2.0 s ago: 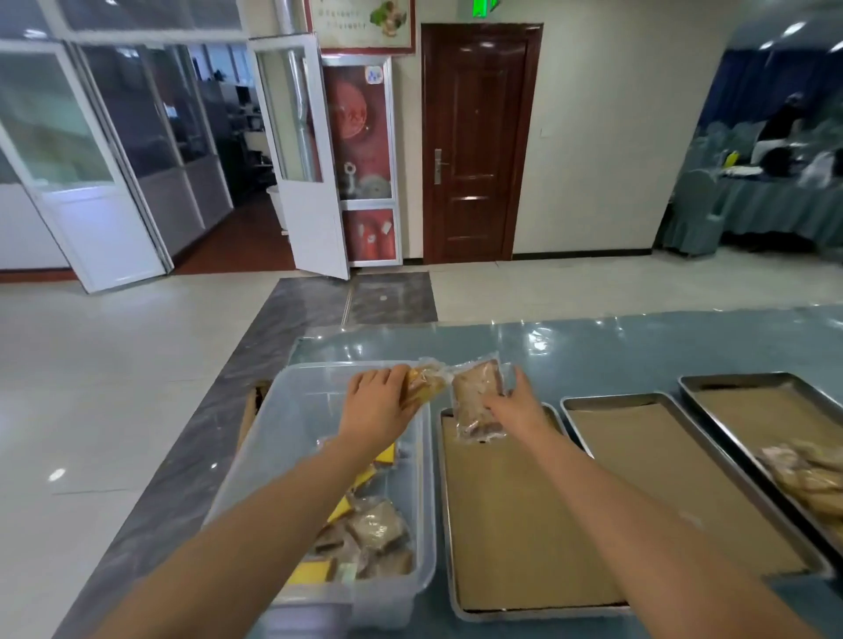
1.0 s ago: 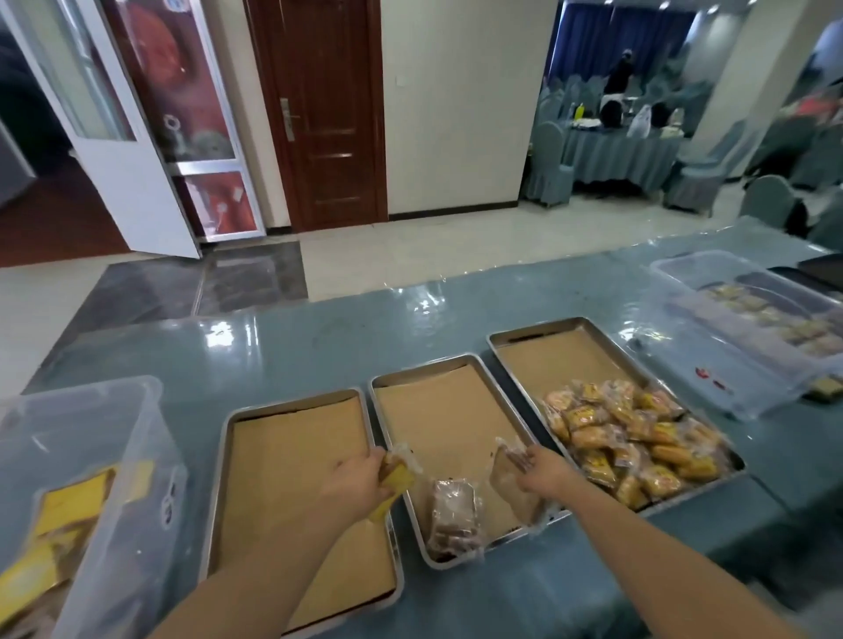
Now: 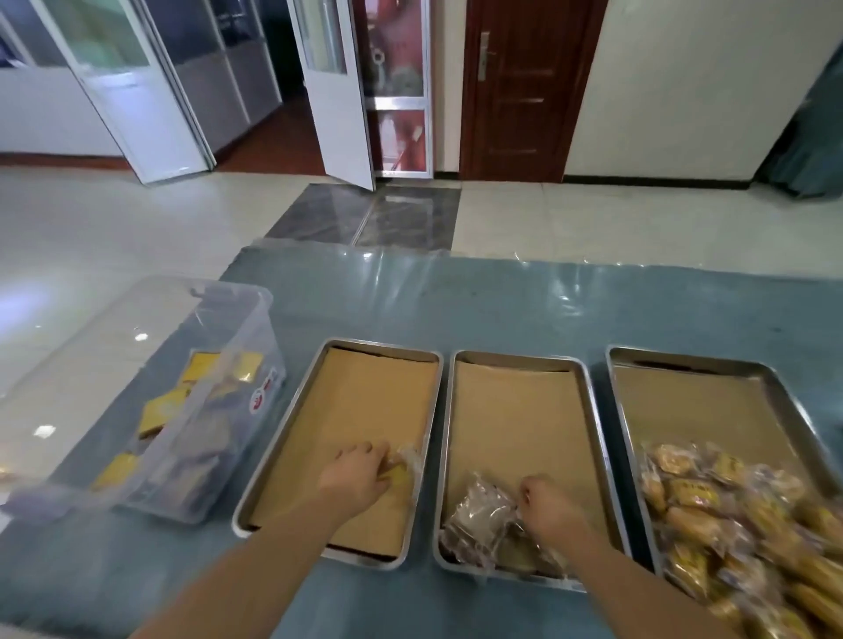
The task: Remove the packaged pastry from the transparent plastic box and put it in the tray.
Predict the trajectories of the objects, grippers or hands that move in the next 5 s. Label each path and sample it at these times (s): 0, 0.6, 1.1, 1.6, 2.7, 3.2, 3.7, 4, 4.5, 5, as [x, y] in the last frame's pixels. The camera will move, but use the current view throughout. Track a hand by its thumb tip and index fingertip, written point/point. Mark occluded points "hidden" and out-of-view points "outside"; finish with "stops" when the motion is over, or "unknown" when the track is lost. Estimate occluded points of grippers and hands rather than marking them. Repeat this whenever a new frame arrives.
yellow packaged pastry: [116, 470] [116, 470] [116, 470] [116, 470] [159, 421] [153, 403] [156, 408] [207, 388] [205, 393] [197, 393]
yellow packaged pastry: [202, 366] [202, 366] [202, 366] [202, 366] [202, 366] [202, 366] [202, 366] [202, 366] [197, 378] [193, 389]
yellow packaged pastry: [396, 472] [337, 502] [333, 493] stops
brown packaged pastry: [540, 538] [556, 517] stops
left hand: [391, 476]/[387, 453] [303, 530]/[319, 504] [188, 411]/[224, 388] [80, 381]/[109, 370] [130, 344]/[147, 347] [134, 326]/[149, 327] [136, 328]/[147, 330] [161, 342]/[179, 333] [209, 369]/[241, 343] [204, 376]/[221, 342]
right hand: [523, 494]/[524, 504] [392, 511]/[384, 524] [288, 399]/[284, 416] [143, 375]/[139, 387] [156, 411]/[174, 402] [154, 396]/[165, 393] [156, 401]/[186, 374] [208, 377]/[225, 371] [213, 394]/[225, 394] [214, 397]/[220, 395]

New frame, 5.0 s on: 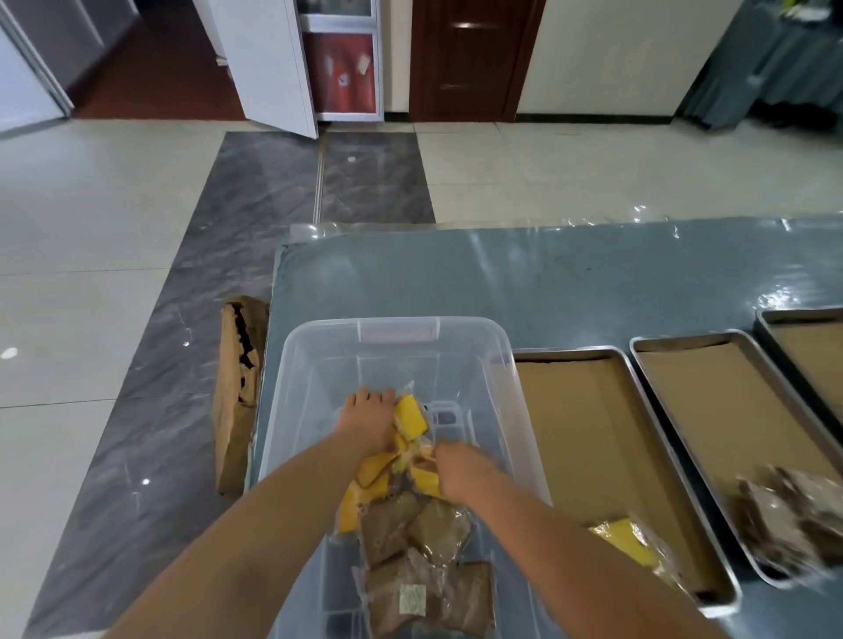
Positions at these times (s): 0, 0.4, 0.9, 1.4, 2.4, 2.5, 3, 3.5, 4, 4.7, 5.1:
yellow packaged pastry: hidden [393, 450] [393, 450] [393, 450] [393, 450] [393, 450] [393, 450] [393, 450] [398, 449] [395, 431] [378, 379]
yellow packaged pastry: [427, 477] [437, 449] [498, 356] [687, 432] [661, 517] stops
yellow packaged pastry: [358, 501] [358, 501] [358, 501] [358, 501] [358, 501] [358, 501] [358, 501] [358, 501] [356, 507] [369, 488] [363, 446]
yellow packaged pastry: [378, 464] [361, 438] [415, 373] [606, 455] [575, 539] stops
yellow packaged pastry: [410, 418] [385, 390] [439, 323] [645, 411] [609, 579] stops
bunch of brown packaged pastries: [415, 528] [415, 528] [415, 528] [415, 528] [415, 528] [415, 528] [415, 528] [415, 528] [411, 526] [426, 535] [420, 482]
left hand: [397, 445]/[388, 391] [379, 415]/[367, 382] [451, 352]/[419, 321] [673, 440]/[641, 404] [620, 486]/[612, 467] [614, 462]/[609, 439] [429, 413]/[414, 446] [351, 444]/[356, 434] [372, 478]/[379, 428] [373, 455]/[368, 441] [361, 411]/[359, 396]
right hand: [448, 476]/[444, 468] [450, 450]/[449, 436] [522, 370]/[536, 375] [736, 442]/[752, 441] [686, 486]/[689, 501] [673, 462]/[687, 484] [495, 401]/[517, 419] [413, 440]/[423, 444] [417, 527]/[396, 489] [443, 534]/[439, 508] [443, 467]/[430, 448]

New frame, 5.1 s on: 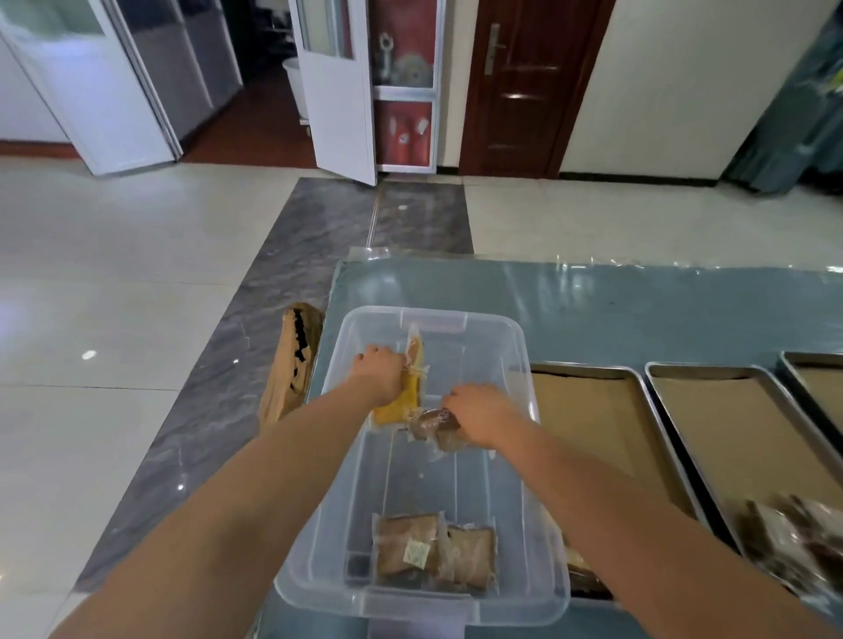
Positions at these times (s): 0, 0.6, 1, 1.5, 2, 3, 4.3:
yellow packaged pastry: [414, 353] [543, 331] [633, 395] [613, 485] [610, 474] [614, 480] [614, 480]
yellow packaged pastry: [396, 402] [534, 359] [619, 441] hidden hidden [606, 514] [606, 514]
bunch of brown packaged pastries: [440, 428] [615, 367] [738, 427] [778, 498] [834, 486] hidden hidden
left hand: [398, 375]/[397, 366] [534, 357]/[525, 352] [627, 420]/[629, 400] [653, 554]/[635, 520] [670, 491]/[672, 490] [688, 467]/[686, 492] [402, 529]/[414, 512]
right hand: [460, 424]/[451, 410] [633, 376]/[616, 347] [742, 440]/[731, 411] [784, 515]/[784, 495] [839, 502]/[834, 487] [752, 453]/[756, 461] [461, 531]/[456, 517]

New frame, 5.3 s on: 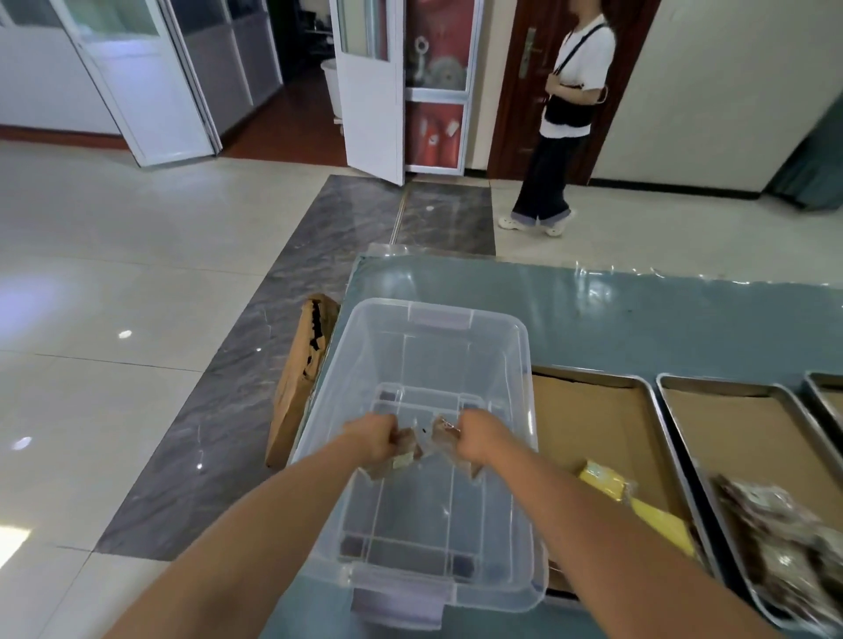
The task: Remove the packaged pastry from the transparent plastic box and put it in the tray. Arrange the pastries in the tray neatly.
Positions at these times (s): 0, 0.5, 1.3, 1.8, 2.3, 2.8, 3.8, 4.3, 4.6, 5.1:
yellow packaged pastry: [614, 487] [614, 487] [614, 487] [614, 487] [614, 487] [614, 487] [623, 477] [573, 438] [569, 439] [558, 409]
yellow packaged pastry: [668, 529] [668, 529] [668, 529] [668, 529] [668, 529] [667, 524] [663, 515] [650, 507] [656, 510] [656, 510]
brown packaged pastry with label: [396, 453] [465, 368] [727, 431] [780, 464] [781, 499] [777, 500] [770, 504] stops
brown packaged pastry: [453, 443] [505, 351] [791, 442] outside outside outside outside stops
left hand: [403, 444]/[393, 439] [467, 366]/[457, 366] [749, 439]/[743, 421] [816, 468]/[806, 463] [831, 549]/[815, 526] [742, 493]/[733, 490] [624, 496]/[610, 477] [588, 460]/[580, 441] [581, 466]/[570, 449] [566, 431]/[562, 412]
right hand: [457, 440]/[462, 441] [526, 358]/[527, 347] outside outside outside [819, 492]/[788, 479] [672, 538]/[651, 498] [652, 509]/[633, 478] [620, 486]/[604, 458] [594, 452]/[568, 419]

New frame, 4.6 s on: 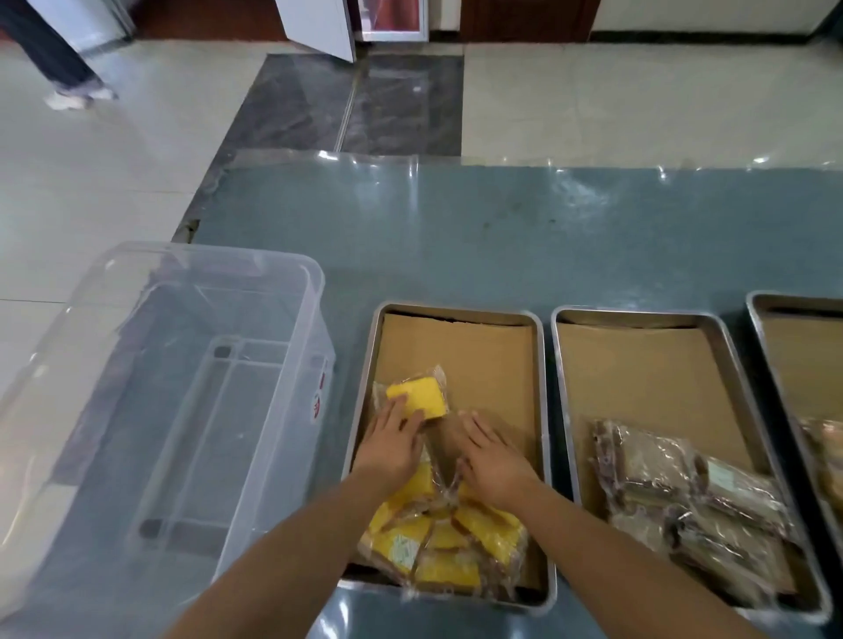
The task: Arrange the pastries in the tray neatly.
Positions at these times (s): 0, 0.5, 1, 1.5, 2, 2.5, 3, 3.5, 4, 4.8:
yellow packaged pastry: [416, 398] [415, 360] [416, 336] stops
yellow packaged pastry: [472, 495] [472, 495] [472, 495] [480, 480] [492, 434] [494, 384] [497, 339] stops
yellow packaged pastry: [411, 486] [411, 486] [411, 486] [411, 486] [411, 486] [411, 486] [411, 486] [414, 463] [417, 474] [432, 445]
yellow packaged pastry: [490, 531] [490, 531] [490, 531] [490, 531] [490, 531] [490, 531] [490, 531] [481, 523] [480, 511] [487, 457]
left hand: [419, 431]/[419, 408] [416, 388]/[420, 362] [412, 358]/[419, 335] [439, 432]/[441, 413] [419, 436]/[419, 432] [426, 423]/[426, 406] [423, 425]/[424, 406] [429, 472]/[415, 427] [422, 482]/[390, 452] [427, 444]/[425, 439]
right hand: [459, 454]/[451, 419] [449, 409]/[425, 372] [480, 425]/[469, 399] [475, 510]/[479, 471] [482, 470]/[477, 443] [478, 418]/[481, 391] [484, 378]/[481, 350] [473, 487]/[465, 487] [486, 562]/[478, 504] [515, 448]/[498, 418]

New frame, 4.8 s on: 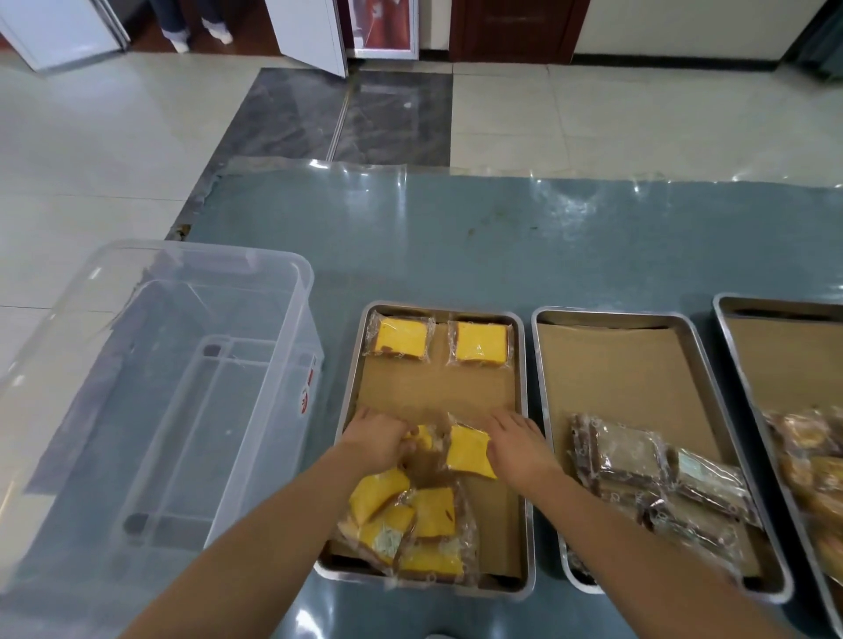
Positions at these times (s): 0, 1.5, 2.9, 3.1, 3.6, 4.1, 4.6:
yellow packaged pastry: [416, 439] [396, 384] stops
yellow packaged pastry: [470, 451] [476, 395] stops
yellow packaged pastry: [377, 493] [383, 497] [406, 458] [397, 453] [393, 436] stops
yellow packaged pastry: [433, 511] [433, 511] [469, 477] [469, 474] [473, 445] stops
yellow packaged pastry: [432, 559] [432, 559] [432, 559] [432, 559] [432, 559] [438, 551] [453, 561]
left hand: [412, 437]/[410, 434] [397, 441]/[387, 470] [386, 439]/[402, 414] [402, 479]/[409, 447] [399, 464]/[407, 436] [395, 619]/[395, 518] [381, 530]/[387, 519]
right hand: [497, 441]/[481, 413] [456, 464]/[464, 476] [503, 492]/[500, 457] [476, 509]/[471, 482] [464, 481]/[471, 448] [448, 598]/[444, 528] [474, 553]/[489, 559]

